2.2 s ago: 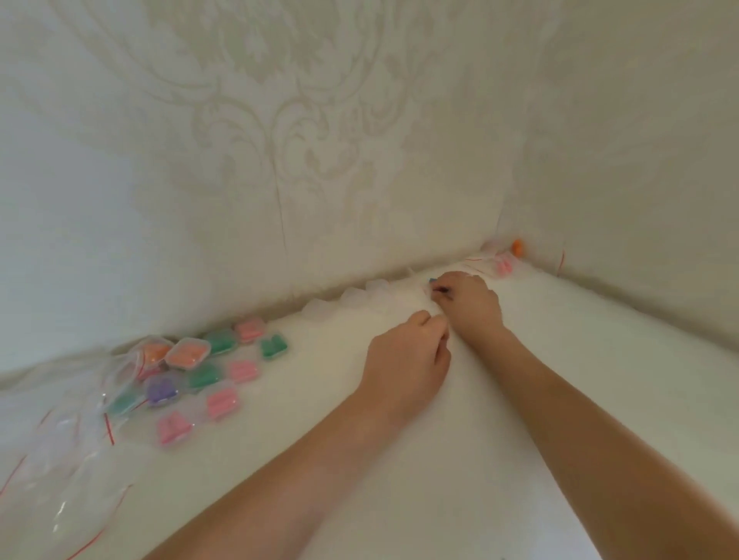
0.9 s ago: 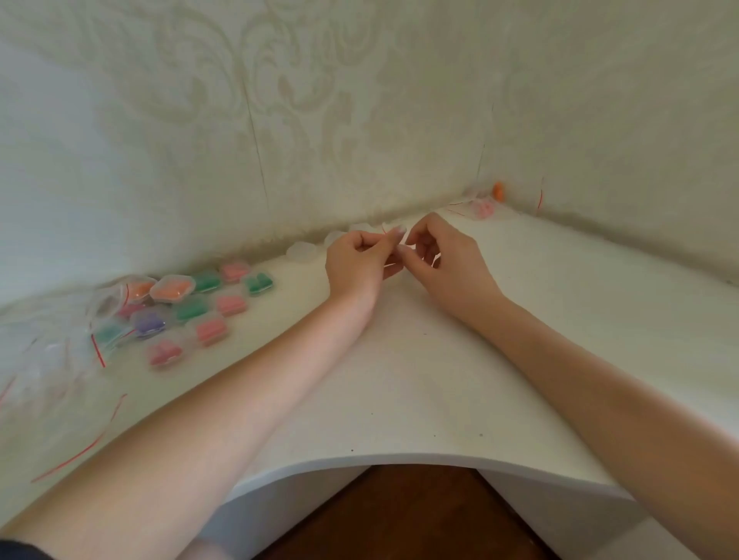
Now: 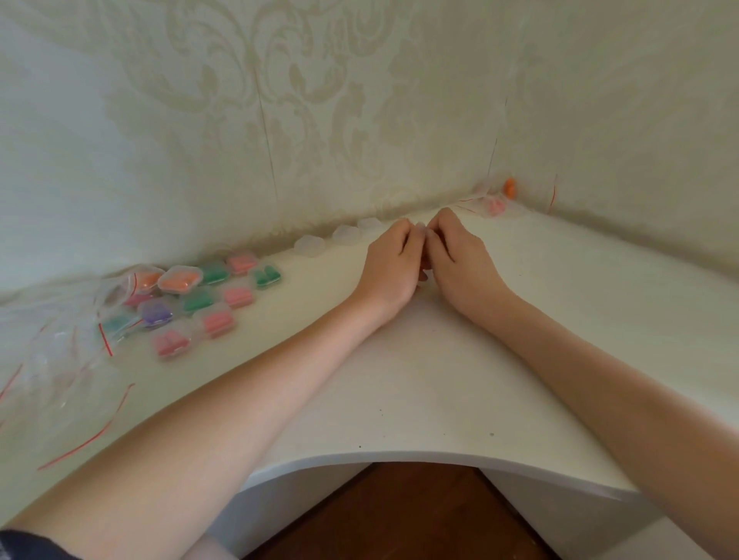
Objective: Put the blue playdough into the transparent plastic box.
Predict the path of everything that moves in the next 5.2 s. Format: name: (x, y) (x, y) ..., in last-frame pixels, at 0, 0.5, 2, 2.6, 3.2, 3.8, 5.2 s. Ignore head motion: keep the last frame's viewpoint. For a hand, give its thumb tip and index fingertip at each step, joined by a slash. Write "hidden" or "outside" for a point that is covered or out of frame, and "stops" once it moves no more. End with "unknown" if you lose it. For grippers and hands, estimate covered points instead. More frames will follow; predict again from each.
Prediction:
blue playdough pieces: hidden hidden (404, 228) (408, 249) (412, 256) (411, 248) (346, 255)
clear zip bag with red seal: (423, 240) (425, 239) (425, 235) (427, 246) (415, 249) (386, 230) outside
left hand: (416, 223)/(424, 246) (420, 231)/(417, 257) (387, 223)/(396, 226) (397, 242)/(391, 235) (386, 245)/(382, 231) (342, 247)/(357, 225) outside
right hand: (428, 230)/(429, 246) (433, 228)/(445, 237) (414, 247)/(411, 204) (416, 245)/(409, 245) (406, 261)/(408, 251) (406, 252)/(408, 252) (338, 251)/(319, 270)

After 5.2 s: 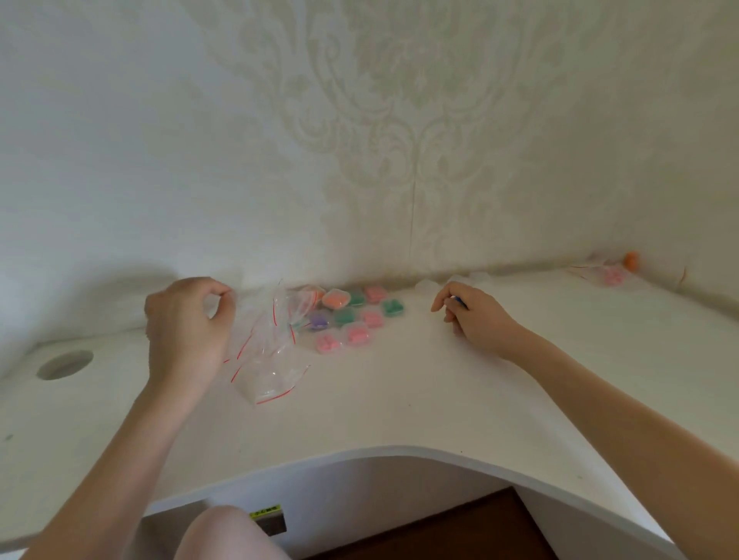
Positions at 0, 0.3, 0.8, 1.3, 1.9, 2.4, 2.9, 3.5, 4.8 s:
blue playdough pieces: (460, 301) (474, 301) (498, 300) (522, 300) hidden hidden (535, 289) (529, 294) hidden
small transparent plastic box: hidden (459, 283) (478, 286) (497, 289) (498, 278) (501, 290) (493, 269) (495, 279) (503, 286)
left hand: (221, 298)/(229, 298) (370, 267)/(377, 264) (469, 292)/(464, 275) (493, 302)/(494, 281) (513, 292)/(497, 259) (500, 306)/(504, 273) (506, 274)/(490, 267) (501, 274)/(504, 282) (511, 301)/(502, 280)
right hand: (453, 297)/(436, 309) (492, 275)/(472, 288) (527, 287)/(506, 285) (493, 283)/(498, 284) (508, 275)/(499, 289) (513, 279)/(501, 302) (510, 269)/(500, 269) (501, 274)/(497, 280) (543, 281)/(522, 288)

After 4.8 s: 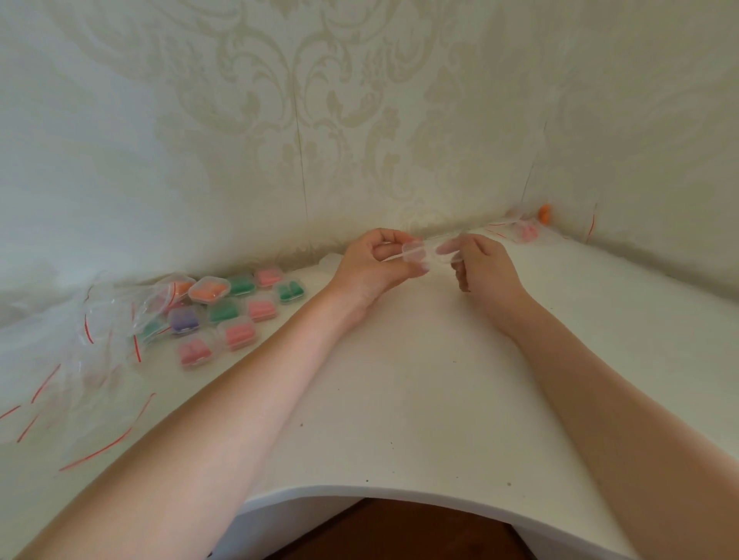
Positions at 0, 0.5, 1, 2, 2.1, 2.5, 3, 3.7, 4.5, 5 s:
blue playdough pieces: hidden (482, 237) (441, 241) (418, 253) (415, 257) (412, 261) (411, 267) (418, 264) (277, 242) (267, 262)
small transparent plastic box: (419, 253) (414, 256) (414, 259) (416, 267) (415, 268) (412, 269) (412, 270) (416, 266) (277, 242) (267, 261)
left hand: (427, 270)/(415, 246) (426, 273)/(413, 245) (430, 275)/(423, 251) (415, 264)/(421, 251) (410, 262)/(419, 249) (411, 269)/(420, 252) (408, 268)/(422, 255) (417, 261)/(421, 255) (267, 233)/(293, 235) (273, 236)/(304, 243)
right hand: (461, 243)/(439, 253) (468, 237)/(463, 218) (425, 249)/(419, 239) (437, 253)/(425, 247) (427, 258)/(419, 253) (427, 266)/(419, 263) (414, 266)/(413, 259) (447, 258)/(430, 232) (436, 254)/(426, 253) (436, 271)/(428, 246)

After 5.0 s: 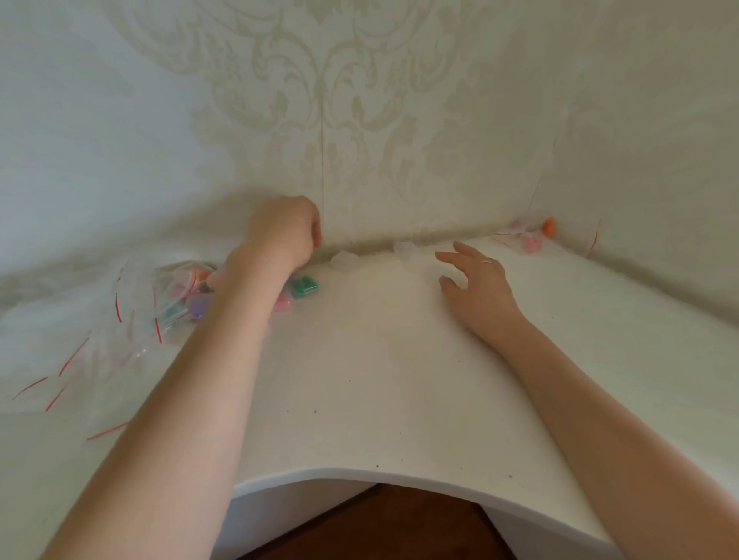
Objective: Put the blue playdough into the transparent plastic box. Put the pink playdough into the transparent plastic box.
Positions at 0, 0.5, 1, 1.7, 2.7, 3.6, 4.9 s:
blue playdough pieces: (283, 256) (273, 274) stops
pink playdough pieces: (531, 244) (529, 237) (527, 232) (443, 253) hidden hidden (455, 283)
small transparent plastic box: (284, 254) (273, 272) stops
clear zip bag with red seal: (521, 240) (521, 240) (516, 234) (442, 256) (428, 255) (428, 258) (460, 267)
left hand: (291, 231)/(319, 240) (427, 281)/(435, 263) (416, 276)/(432, 268) (437, 244)/(438, 254) (442, 246)/(421, 259) (434, 232)/(429, 263) (453, 258)/(437, 265)
right hand: (444, 275)/(437, 250) (511, 264)/(494, 243) (526, 249)/(531, 243) (484, 236)/(479, 235) (423, 270)/(431, 258) (429, 260)/(432, 264) (489, 256)/(491, 258)

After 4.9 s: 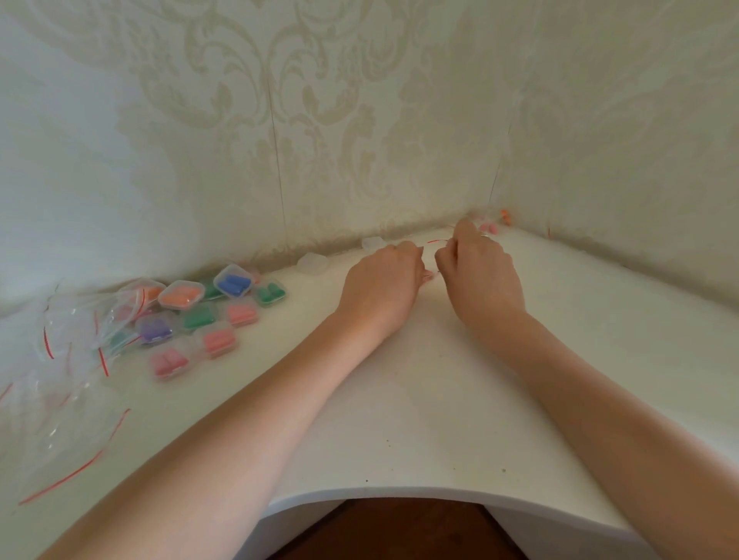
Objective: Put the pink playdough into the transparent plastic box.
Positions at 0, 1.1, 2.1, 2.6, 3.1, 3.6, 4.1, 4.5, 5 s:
pink playdough pieces: (428, 276) (410, 252) (411, 255) (401, 260) (421, 242) (432, 243) (430, 250) (431, 260) hidden
clear zip bag with red seal: (432, 259) (423, 253) (423, 254) (409, 255) (393, 248) (384, 244) (367, 238) (371, 235) hidden
left hand: (423, 249)/(408, 259) (405, 239)/(407, 248) (388, 225)/(395, 246) (374, 235)/(373, 249) (343, 227)/(345, 245) (333, 224)/(336, 242) (312, 215)/(325, 242) (330, 223)/(320, 227) (381, 262)/(387, 238)
right hand: (459, 245)/(461, 247) (405, 260)/(404, 247) (404, 262)/(407, 254) (401, 257)/(404, 276) (420, 238)/(424, 259) (438, 237)/(437, 253) (428, 243)/(438, 264) (429, 265)/(453, 268) (462, 256)/(468, 238)

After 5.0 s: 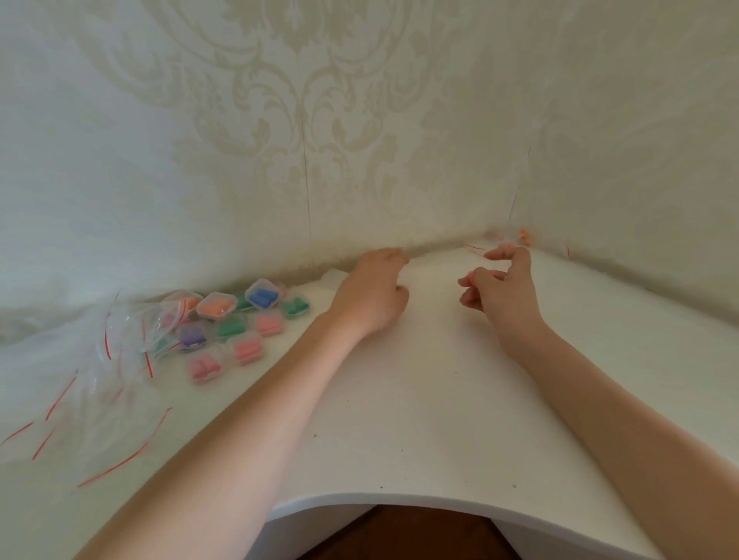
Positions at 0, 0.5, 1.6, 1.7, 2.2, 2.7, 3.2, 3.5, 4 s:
pink playdough pieces: hidden hidden hidden hidden hidden (456, 297) (456, 290) (457, 280) (458, 264)
small transparent plastic box: hidden (420, 283) (432, 281) (432, 284) (436, 283) (429, 281) (434, 276) (429, 283) (427, 288)
left hand: (400, 280)/(406, 257) (431, 297)/(427, 266) (437, 294)/(432, 275) (441, 295)/(434, 271) (450, 295)/(435, 273) (441, 279)/(426, 277) (433, 271)/(437, 270) (426, 279)/(430, 278) (422, 278)/(434, 290)
right hand: (479, 276)/(485, 259) (463, 271)/(465, 297) (432, 263)/(460, 293) (432, 265)/(458, 294) (432, 266)/(447, 294) (424, 291)/(415, 264) (429, 277)/(432, 260) (458, 261)/(442, 261) (451, 261)/(449, 246)

